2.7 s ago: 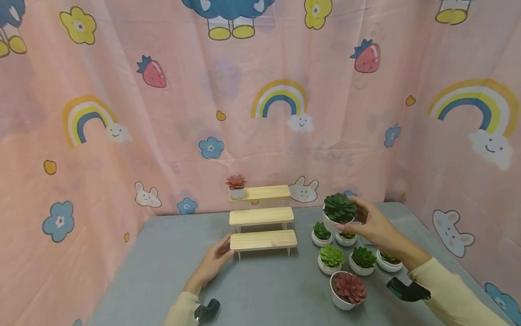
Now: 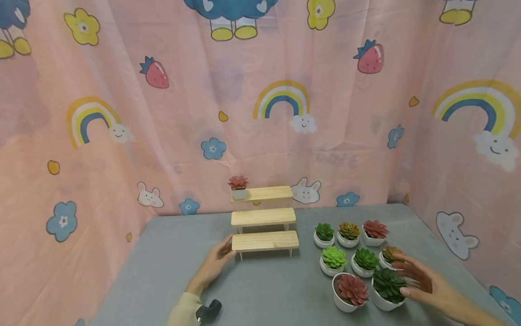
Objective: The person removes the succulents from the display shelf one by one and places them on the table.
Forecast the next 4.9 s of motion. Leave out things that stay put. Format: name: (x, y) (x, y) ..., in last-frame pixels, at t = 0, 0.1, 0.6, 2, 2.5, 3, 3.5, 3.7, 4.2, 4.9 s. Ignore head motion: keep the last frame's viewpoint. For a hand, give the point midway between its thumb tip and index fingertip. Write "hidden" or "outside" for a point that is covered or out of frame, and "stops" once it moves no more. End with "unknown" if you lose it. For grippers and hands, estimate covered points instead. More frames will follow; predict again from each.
red succulent in square white pot: (239, 187) (239, 187) (239, 187) (239, 187) (239, 187) (239, 187) (239, 189) (240, 189) (246, 190) (270, 192)
right hand: (398, 260) (397, 254) (351, 215) (279, 188) (257, 181) (250, 182) (248, 187) (250, 188) (256, 189) (279, 189)

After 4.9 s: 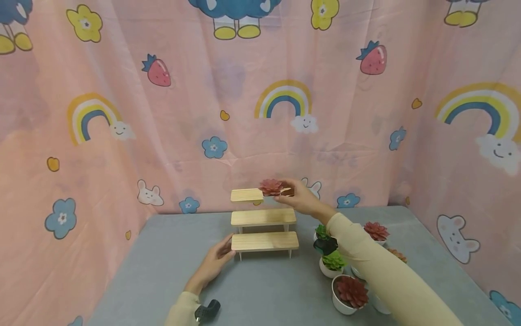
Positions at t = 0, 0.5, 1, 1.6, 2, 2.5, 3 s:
red succulent in square white pot: (270, 192) (280, 195) (299, 210) (322, 226) (339, 232) (367, 239) (393, 247)
right hand: (280, 190) (290, 194) (308, 207) (331, 221) (349, 228) (378, 234) (402, 241)

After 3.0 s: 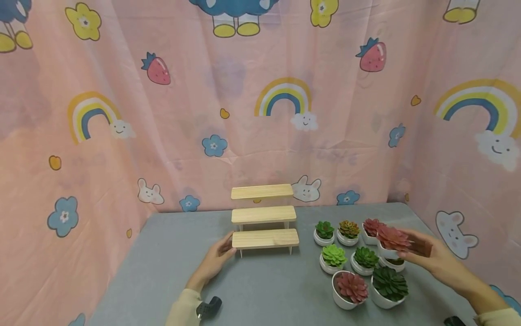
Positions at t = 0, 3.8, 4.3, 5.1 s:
red succulent in square white pot: (392, 243) hidden hidden (420, 284)

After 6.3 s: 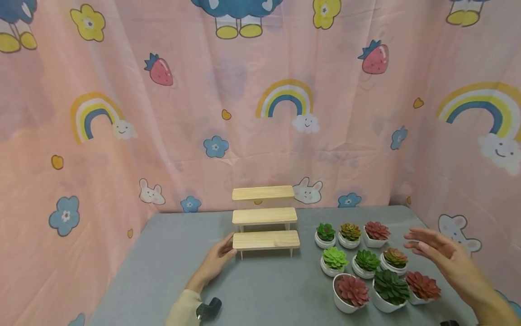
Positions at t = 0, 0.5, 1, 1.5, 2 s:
right hand: (417, 234) (392, 227) (360, 217) (335, 210) (317, 210)

